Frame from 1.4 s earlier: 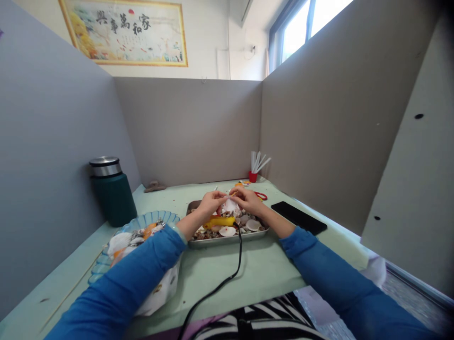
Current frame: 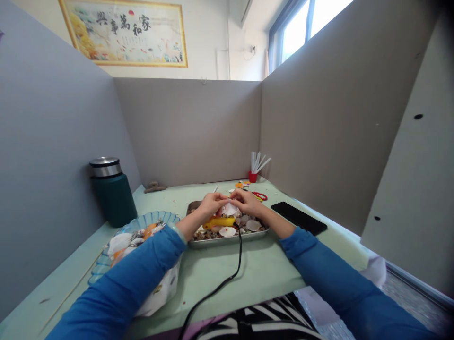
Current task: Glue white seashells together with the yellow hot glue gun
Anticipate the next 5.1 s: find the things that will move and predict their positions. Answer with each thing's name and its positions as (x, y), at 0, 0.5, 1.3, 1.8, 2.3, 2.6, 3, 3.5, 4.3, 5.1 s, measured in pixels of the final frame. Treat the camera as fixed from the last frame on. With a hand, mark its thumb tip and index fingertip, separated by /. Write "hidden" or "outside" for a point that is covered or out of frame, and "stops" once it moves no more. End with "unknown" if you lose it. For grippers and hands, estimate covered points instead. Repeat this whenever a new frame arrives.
large white scallop shell: (229, 209) (231, 208) (230, 208) (231, 224) (231, 224) (229, 222) (231, 212) (229, 207) stops
right hand: (229, 202)/(232, 201) (230, 201)/(232, 201) (229, 201)/(231, 202) (231, 200)/(231, 206) (229, 205)/(233, 210) (231, 217)/(233, 217) (232, 206)/(235, 207) (230, 201)/(231, 200) (230, 199)/(229, 199) (231, 198)/(234, 201)

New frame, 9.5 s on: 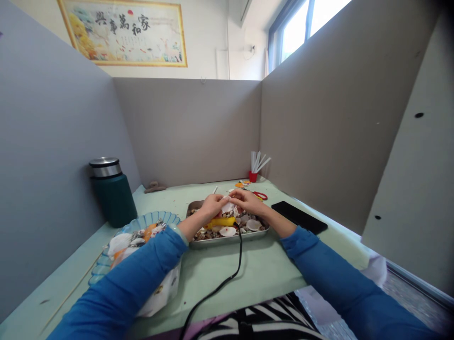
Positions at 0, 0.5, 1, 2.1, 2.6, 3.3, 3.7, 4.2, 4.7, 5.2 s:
right hand: (229, 200)/(229, 200) (231, 198)/(230, 201) (230, 199)/(229, 200) (231, 200)/(228, 197) (231, 201)/(227, 199) (231, 200)/(227, 197) (231, 198)/(232, 200) (231, 198)/(232, 201) (230, 198)/(236, 207) (230, 197)/(236, 207)

